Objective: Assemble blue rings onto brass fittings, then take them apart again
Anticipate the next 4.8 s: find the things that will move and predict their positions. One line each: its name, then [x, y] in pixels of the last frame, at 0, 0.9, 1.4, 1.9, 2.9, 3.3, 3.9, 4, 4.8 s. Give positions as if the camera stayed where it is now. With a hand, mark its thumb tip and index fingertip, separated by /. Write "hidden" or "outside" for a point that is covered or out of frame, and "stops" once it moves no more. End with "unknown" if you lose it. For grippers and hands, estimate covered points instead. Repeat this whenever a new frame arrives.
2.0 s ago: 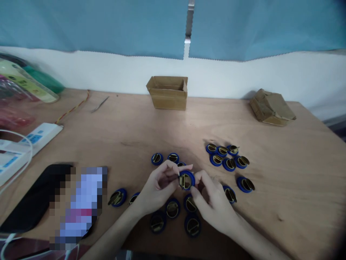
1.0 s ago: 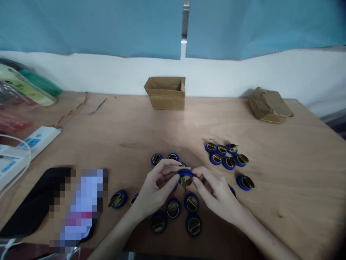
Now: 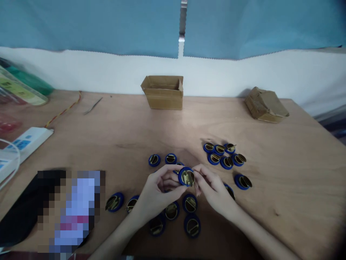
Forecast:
brass fitting with blue ring: [187, 177] [185, 176] [179, 176] [177, 174] [176, 172] [176, 172] [177, 174] [178, 176] [180, 179]
thin wire clip: hidden hidden hidden [215, 179] [212, 177] [210, 176] [202, 174] [199, 174] [197, 182]
left hand: [187, 187]/[185, 170] [186, 183]/[186, 173] [185, 184]/[183, 168] [182, 181]/[179, 168] [179, 179]/[178, 171] [179, 179]/[177, 172] [180, 181]/[177, 167] [181, 183]/[178, 167] [185, 188]/[181, 170]
right hand: [194, 171]/[193, 181] [194, 178]/[192, 186] [191, 181]/[187, 177] [216, 164]/[216, 166] [217, 180]/[217, 180] [214, 177]/[214, 179] [204, 175]/[212, 181] [200, 177]/[210, 185] [200, 183]/[202, 185]

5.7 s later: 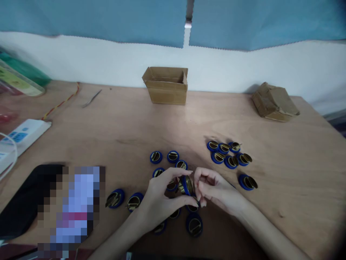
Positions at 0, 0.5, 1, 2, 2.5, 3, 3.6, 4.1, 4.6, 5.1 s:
brass fitting with blue ring: [187, 186] [188, 188] [191, 190] [190, 183] [190, 180] [192, 185] [192, 186] [190, 186] [190, 189] [180, 175]
left hand: [194, 200]/[189, 175] [196, 201]/[192, 179] [193, 198]/[198, 185] [188, 190]/[197, 185] [186, 187]/[192, 175] [190, 194]/[195, 180] [193, 193]/[194, 177] [192, 191]/[193, 176] [194, 194]/[197, 179] [183, 178]/[180, 165]
right hand: [197, 184]/[197, 186] [192, 195]/[198, 189] [193, 195]/[195, 192] [200, 185]/[195, 193] [198, 187]/[192, 185] [193, 183]/[201, 184] [194, 180]/[199, 178] [194, 180]/[199, 177] [192, 180]/[196, 177] [195, 172]/[198, 173]

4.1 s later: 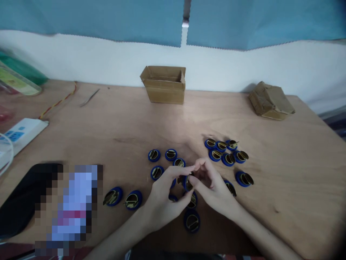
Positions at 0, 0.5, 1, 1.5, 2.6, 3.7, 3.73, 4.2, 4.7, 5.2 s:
brass fitting with blue ring: [188, 182] [188, 186] [177, 172] [183, 179] [199, 162] [199, 162] [199, 162] [190, 160] [193, 158] [190, 142]
brass fitting with blue ring: [154, 155] [154, 155] [154, 155] [154, 155] [154, 155] [154, 155] [154, 155] [157, 151] [161, 147] [159, 142]
brass fitting with blue ring: [171, 155] [171, 155] [171, 155] [171, 155] [171, 155] [171, 155] [171, 155] [170, 155] [171, 151] [170, 137]
brass fitting with blue ring: [180, 163] [180, 163] [180, 163] [180, 163] [180, 163] [180, 163] [180, 163] [178, 163] [181, 160] [179, 144]
brass fitting with blue ring: [157, 173] [157, 173] [157, 173] [157, 173] [157, 173] [157, 173] [157, 173] [165, 167] [168, 162] [167, 147]
brass fitting with blue ring: hidden hidden hidden hidden [169, 179] [169, 179] [169, 179] [175, 177] [176, 173] [176, 155]
brass fitting with blue ring: [134, 200] [134, 200] [134, 200] [134, 200] [134, 200] [147, 202] [147, 201] [157, 189] hidden hidden
brass fitting with blue ring: hidden hidden hidden hidden hidden [157, 218] [158, 217] [163, 205] [166, 197] [169, 181]
brass fitting with blue ring: hidden hidden hidden hidden hidden [173, 202] [173, 202] [178, 194] [181, 188] [177, 168]
brass fitting with blue ring: [190, 200] [190, 200] [190, 200] [190, 200] [190, 200] [190, 200] [190, 200] [190, 200] [194, 192] [189, 164]
brass fitting: [191, 222] [191, 222] [191, 222] [191, 222] [191, 222] [191, 222] [191, 222] [191, 222] [192, 211] [189, 177]
blue ring: [191, 220] [191, 220] [191, 220] [191, 220] [191, 220] [191, 220] [191, 220] [191, 220] [192, 210] [189, 178]
brass fitting with blue ring: [210, 144] [210, 144] [210, 144] [210, 144] [210, 144] [205, 141] [204, 140] [203, 138] [204, 138] [207, 129]
brass fitting with blue ring: [221, 146] [221, 146] [221, 146] [221, 146] [221, 146] [214, 147] [214, 146] [210, 148] [210, 147] [212, 140]
brass fitting with blue ring: [232, 145] [232, 145] [232, 145] [232, 145] [232, 145] [226, 155] [225, 155] [206, 160] [206, 160] [204, 146]
brass fitting with blue ring: [215, 155] [215, 155] [215, 155] [215, 155] hidden [209, 156] [208, 156] [197, 151] [199, 149] [199, 136]
brass fitting with blue ring: [228, 159] [228, 159] [228, 159] [228, 159] hidden [224, 167] [223, 168] [202, 174] [198, 173] [194, 152]
brass fitting with blue ring: [241, 157] [241, 157] [241, 157] [241, 157] hidden [236, 164] [235, 165] [213, 175] [211, 170] [209, 164]
brass fitting with blue ring: [230, 188] [230, 188] [230, 188] [230, 188] [230, 188] [234, 189] [234, 190] [213, 198] [206, 193] [202, 178]
left hand: [189, 188]/[190, 172] [191, 190]/[194, 175] [181, 175]/[178, 162] [180, 181]/[189, 168] [193, 199]/[199, 197] [163, 212]/[149, 170] [164, 212]/[150, 169] [173, 207]/[165, 160] [173, 199]/[168, 156] [178, 182]/[171, 148]
right hand: [191, 177]/[196, 173] [189, 177]/[194, 174] [193, 169]/[196, 169] [186, 187]/[187, 178] [215, 154]/[216, 156] [241, 198]/[230, 146] [239, 199]/[229, 147] [215, 223]/[211, 156] [195, 218]/[197, 170] [188, 184]/[192, 155]

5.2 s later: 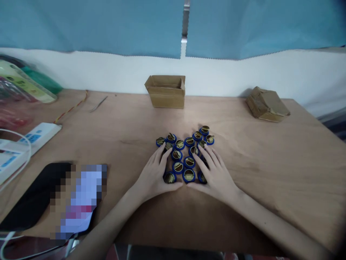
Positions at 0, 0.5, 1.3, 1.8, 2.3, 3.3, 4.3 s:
brass fitting: [189, 175] [187, 176] [189, 184] [189, 185] [189, 185] [189, 177] [187, 178]
blue ring: [189, 176] [187, 176] [189, 180] [188, 181] [188, 182] [190, 183] [188, 185]
left hand: [179, 181]/[172, 148] [177, 178]/[175, 163] [187, 189]/[191, 175] [186, 190]/[190, 177] [186, 189]/[191, 177] [182, 186]/[185, 180] [182, 186]/[182, 183]
right hand: [188, 183]/[192, 155] [199, 183]/[192, 182] [197, 186]/[194, 179] [196, 187]/[192, 179] [197, 184]/[191, 179] [195, 186]/[192, 182] [193, 188]/[193, 177]

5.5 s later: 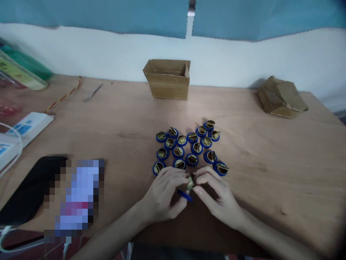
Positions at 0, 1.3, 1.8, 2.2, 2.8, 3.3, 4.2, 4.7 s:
brass fitting: [190, 183] [194, 187] [194, 186] [194, 186] [192, 185] [193, 193] [192, 205] [192, 206]
blue ring: [185, 195] [190, 198] [190, 198] [191, 199] [189, 197] [192, 203] [195, 222] [156, 213]
thin wire clip: hidden hidden hidden hidden [198, 180] [199, 184] [233, 163] hidden
left hand: [183, 190]/[190, 183] [187, 195]/[193, 192] [187, 194]/[192, 191] [186, 195]/[192, 192] [187, 194]/[192, 189] [187, 198]/[196, 184] [197, 210]/[199, 197] [155, 204]/[158, 203]
right hand: [195, 186]/[197, 191] [197, 183]/[199, 184] [198, 182]/[198, 183] [197, 181]/[198, 182] [197, 183]/[202, 197] [198, 187]/[208, 202] [235, 159]/[247, 170] [231, 163]/[238, 174]

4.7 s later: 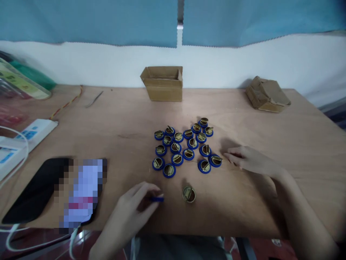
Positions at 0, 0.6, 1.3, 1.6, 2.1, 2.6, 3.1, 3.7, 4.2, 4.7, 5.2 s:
blue ring: [156, 199] [151, 189] [148, 183] [147, 180] [147, 180] [147, 180] [147, 180] [147, 180] [147, 180] [147, 180] hidden
brass fitting: [216, 160] [216, 159] [218, 156] [210, 156] [193, 170] [192, 177] [193, 175] [193, 175] [192, 171] [194, 173] [200, 163]
blue ring: [215, 161] [214, 162] [217, 157] [206, 156] [191, 165] [192, 171] [191, 169] [192, 170] [191, 174] [193, 180] [169, 173]
left hand: [155, 195]/[158, 193] [160, 182]/[160, 176] [177, 161]/[181, 160] [180, 169]/[186, 158] [188, 175]/[194, 163] [195, 188]/[196, 167] [199, 187]/[197, 163] [196, 182]/[197, 163] [191, 179]/[195, 161] [183, 181]/[190, 177] [169, 170]/[171, 173]
right hand: [224, 155]/[231, 165] [215, 161]/[216, 157] [219, 153]/[222, 158] [220, 160]/[220, 159] [199, 176]/[196, 164] [200, 175]/[198, 168] [201, 175]/[197, 166] [201, 172]/[197, 168] [201, 176]/[195, 175] [201, 170]/[200, 170] [205, 162]/[210, 170]

